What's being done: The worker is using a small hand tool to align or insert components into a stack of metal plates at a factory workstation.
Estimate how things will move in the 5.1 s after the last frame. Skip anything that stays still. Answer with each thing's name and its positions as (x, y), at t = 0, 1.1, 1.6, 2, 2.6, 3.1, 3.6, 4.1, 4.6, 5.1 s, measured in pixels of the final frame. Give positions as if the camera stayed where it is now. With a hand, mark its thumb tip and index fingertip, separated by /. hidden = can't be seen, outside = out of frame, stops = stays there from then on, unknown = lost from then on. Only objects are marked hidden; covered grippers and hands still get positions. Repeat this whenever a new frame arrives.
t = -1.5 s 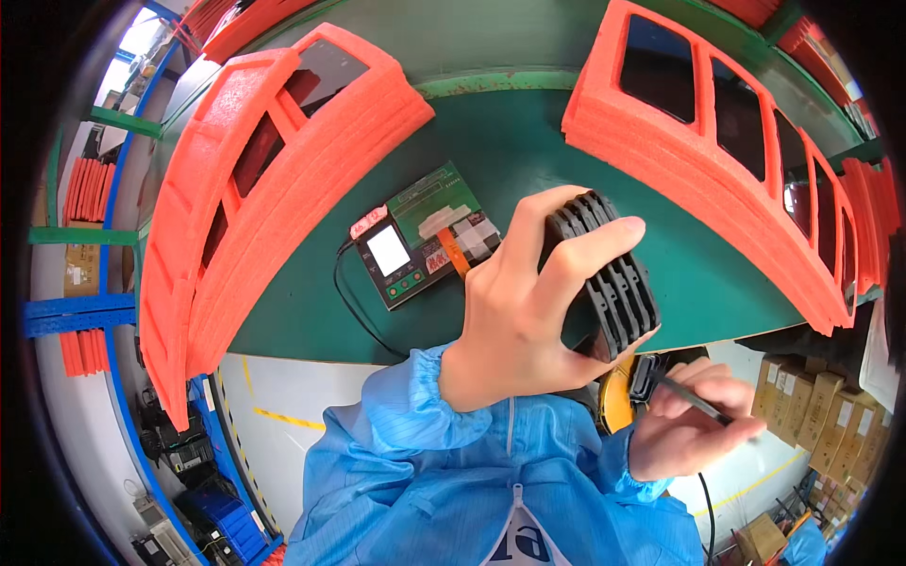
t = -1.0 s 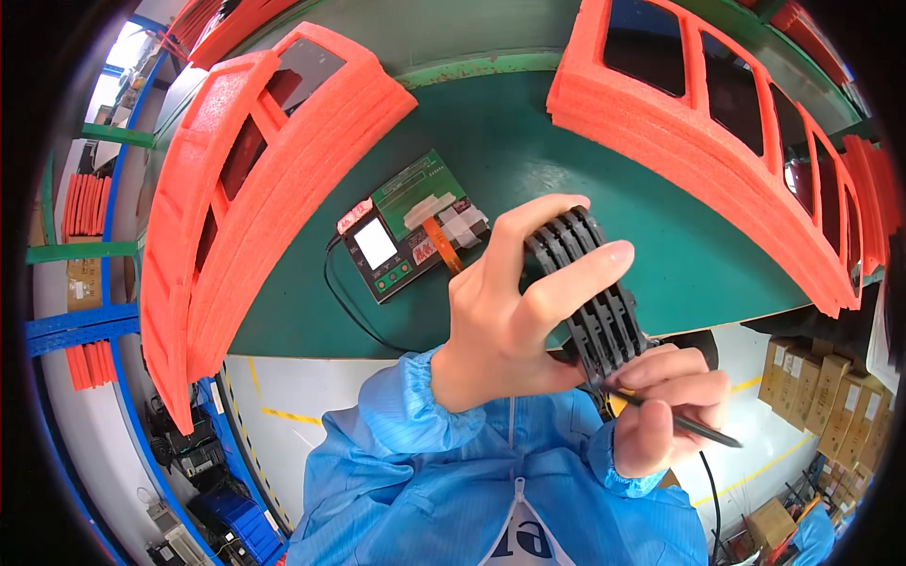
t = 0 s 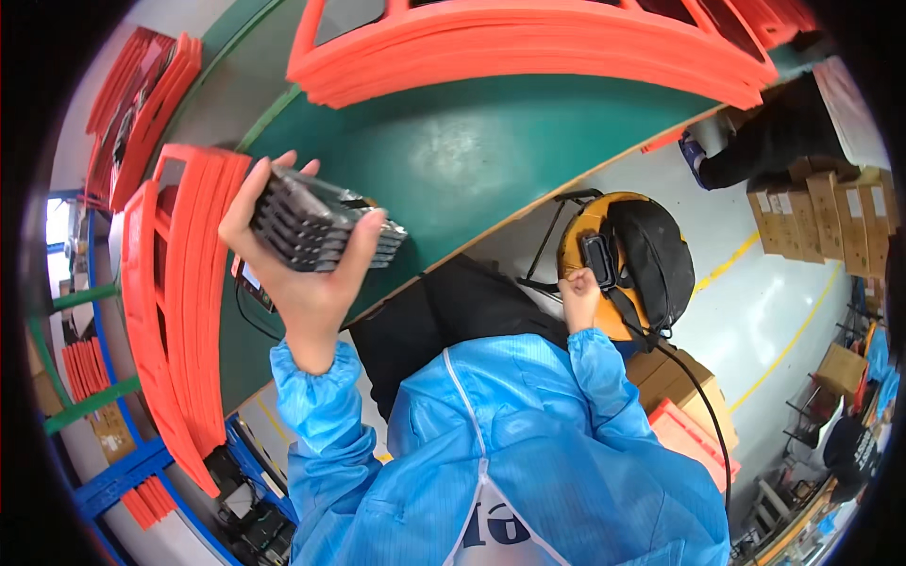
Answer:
stack of black and silver phone frame plates: (323, 224) (313, 213) (314, 221) (314, 225) (222, 271) hidden hidden hidden hidden (291, 223)
thin black pry tool: hidden (602, 129) (602, 129) (602, 129) (602, 129) (602, 129) (642, 171) (657, 160) (770, 129) (715, 196)
left hand: (379, 211)/(262, 164) (310, 184)/(236, 155) (309, 196)/(235, 168) (306, 199)/(233, 175) (181, 239)/(166, 225) (180, 84)/(177, 47) outside outside (250, 123)/(270, 133) (258, 200)/(214, 179)
right hand: (560, 280)/(566, 277) (601, 238)/(608, 234) (573, 250)/(578, 250) (565, 243)/(571, 243) (553, 153)/(548, 150) (526, 182)/(525, 180) (535, 196)/(529, 192) (549, 195)/(544, 190) (647, 136)/(640, 129) (771, 202)/(764, 188)

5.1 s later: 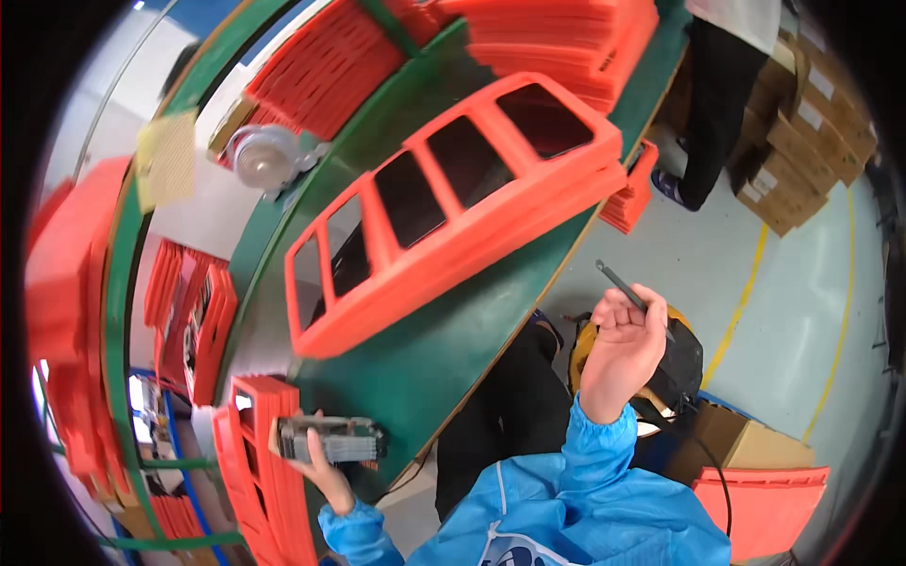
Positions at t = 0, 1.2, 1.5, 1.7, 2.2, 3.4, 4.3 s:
stack of black and silver phone frame plates: (331, 440) (338, 446) (371, 447) (375, 446) (357, 438) (352, 427) (355, 425)
thin black pry tool: (633, 299) (531, 363) (571, 367) (591, 385) (653, 384) (590, 422) (613, 402)
left hand: (307, 432)/(277, 418) (334, 431)/(310, 401) (374, 439)/(351, 395) (381, 440)/(357, 394) (383, 461)/(340, 411) (392, 442)/(323, 412) (390, 438)/(325, 410)
right hand: (655, 295)/(642, 288) (414, 403)/(403, 424) (405, 418)/(411, 419) (395, 439)/(411, 430) (329, 466)/(346, 443) (355, 469)/(364, 463) (356, 466)/(368, 461)

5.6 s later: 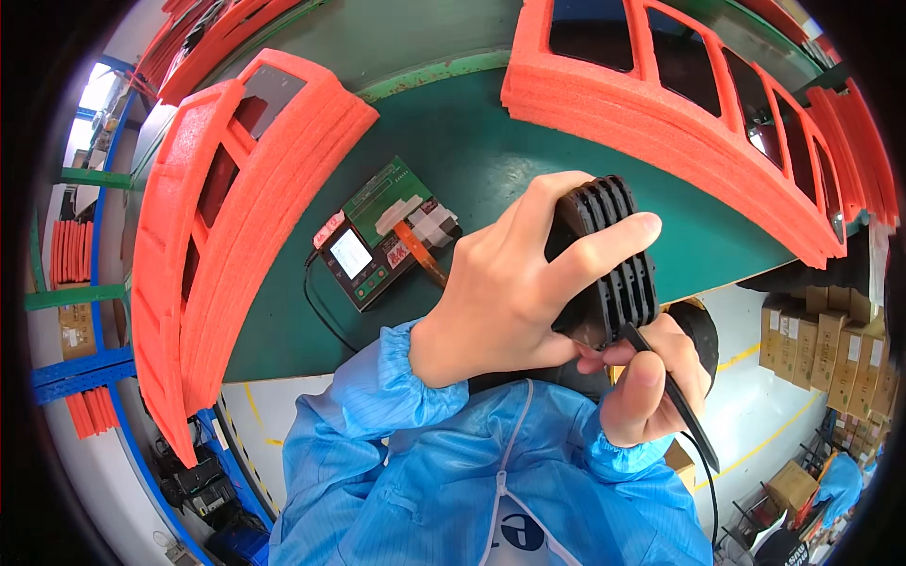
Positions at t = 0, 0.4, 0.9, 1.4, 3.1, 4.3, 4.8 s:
right hand: (634, 360)/(613, 338) (635, 358)/(613, 340) (630, 359)/(611, 342) (630, 365)/(609, 346) (617, 351)/(606, 345) (613, 357)/(601, 354) (600, 352)/(597, 349)

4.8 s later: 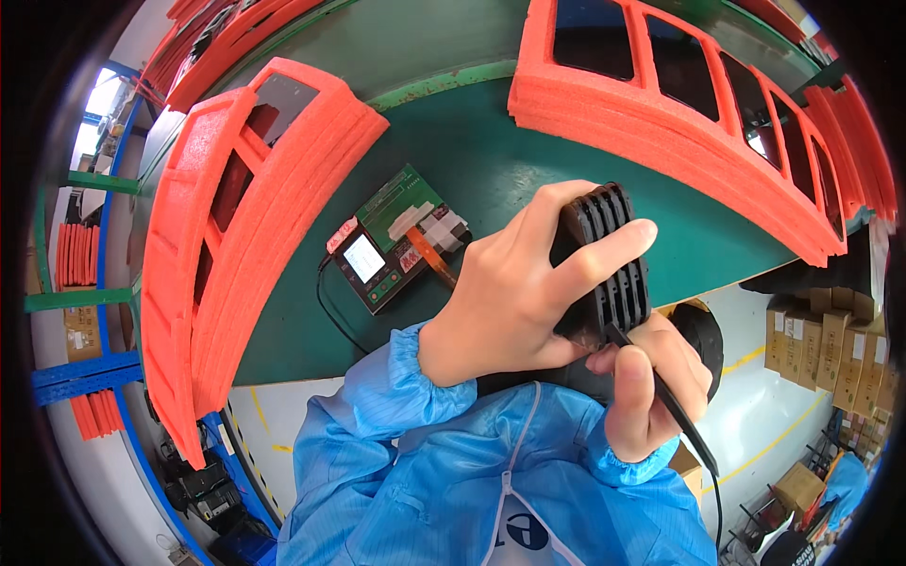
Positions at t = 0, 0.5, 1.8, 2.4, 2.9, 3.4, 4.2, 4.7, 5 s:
stack of black and silver phone frame plates: (609, 266) (603, 265) (609, 260) (609, 259) (604, 252) (593, 261) (600, 257) (595, 261) (531, 239)
thin black pry tool: (665, 398) (706, 384) (675, 377) (695, 332) (669, 383) (656, 400) (653, 382) (705, 368) (684, 313)
left hand: (613, 312)/(644, 226) (611, 315)/(637, 224) (614, 306)/(646, 220) (615, 306)/(644, 218) (623, 292)/(634, 201) (621, 292)/(594, 207) (622, 290)/(599, 200) (623, 294)/(587, 205) (567, 205)/(514, 137)
right hand: (606, 348)/(603, 347) (652, 342)/(659, 337) (630, 330)/(645, 316) (643, 293)/(666, 274) (634, 324)/(648, 305) (621, 336)/(634, 320) (613, 313)/(634, 302) (671, 295)/(684, 311) (661, 262)/(664, 272)

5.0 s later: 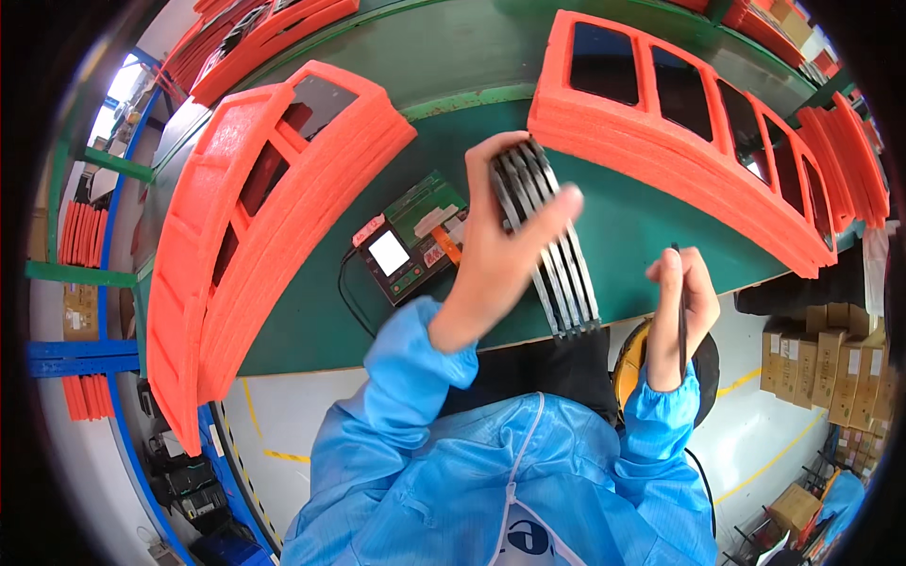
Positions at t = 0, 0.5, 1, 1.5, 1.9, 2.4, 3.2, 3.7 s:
stack of black and silver phone frame plates: (548, 238) (561, 255) (569, 256) (563, 256) stops
thin black pry tool: (681, 311) (609, 347) (604, 346) (630, 384) (625, 375) (632, 375) (620, 378) (627, 381)
left hand: (581, 207)/(537, 150) (576, 196)/(552, 183) (581, 207)/(561, 182) (575, 200)/(552, 175) (571, 200)/(549, 174) (567, 194)/(549, 173) (567, 187)/(562, 168) (566, 186)/(562, 169)
right hand: (661, 266)/(663, 275) (538, 354)/(601, 281) (549, 342)/(598, 282) (637, 374)/(625, 354) (618, 360)/(606, 375) (619, 356)/(611, 366) (590, 345)/(596, 353) (593, 352)/(598, 351)

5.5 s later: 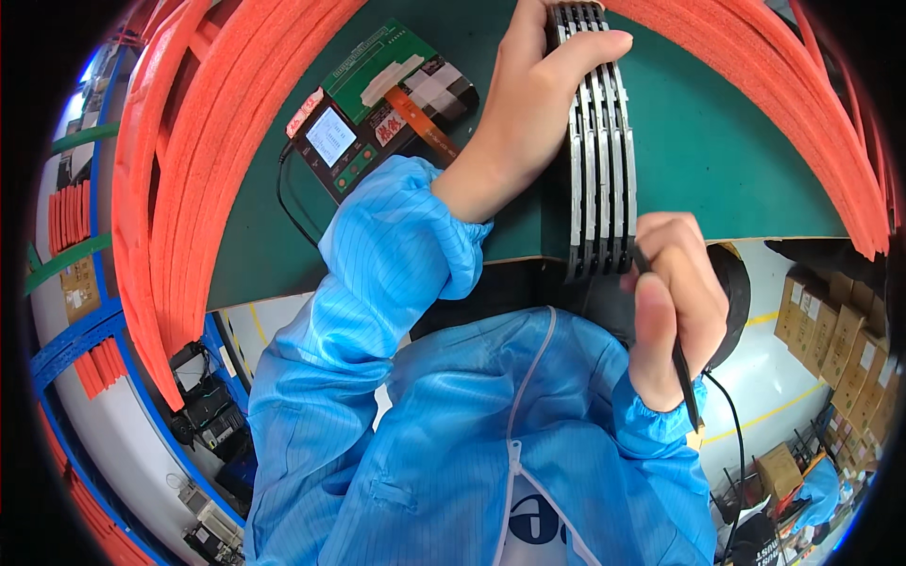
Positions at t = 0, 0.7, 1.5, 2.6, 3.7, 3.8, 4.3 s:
thin black pry tool: (671, 340) (667, 349) (668, 341) (672, 340) (645, 359) (646, 358) (649, 351)
right hand: (628, 284)/(637, 279) (642, 289)/(643, 294) (631, 284)/(631, 295) (633, 279)/(630, 301) (621, 290)/(601, 302) stops

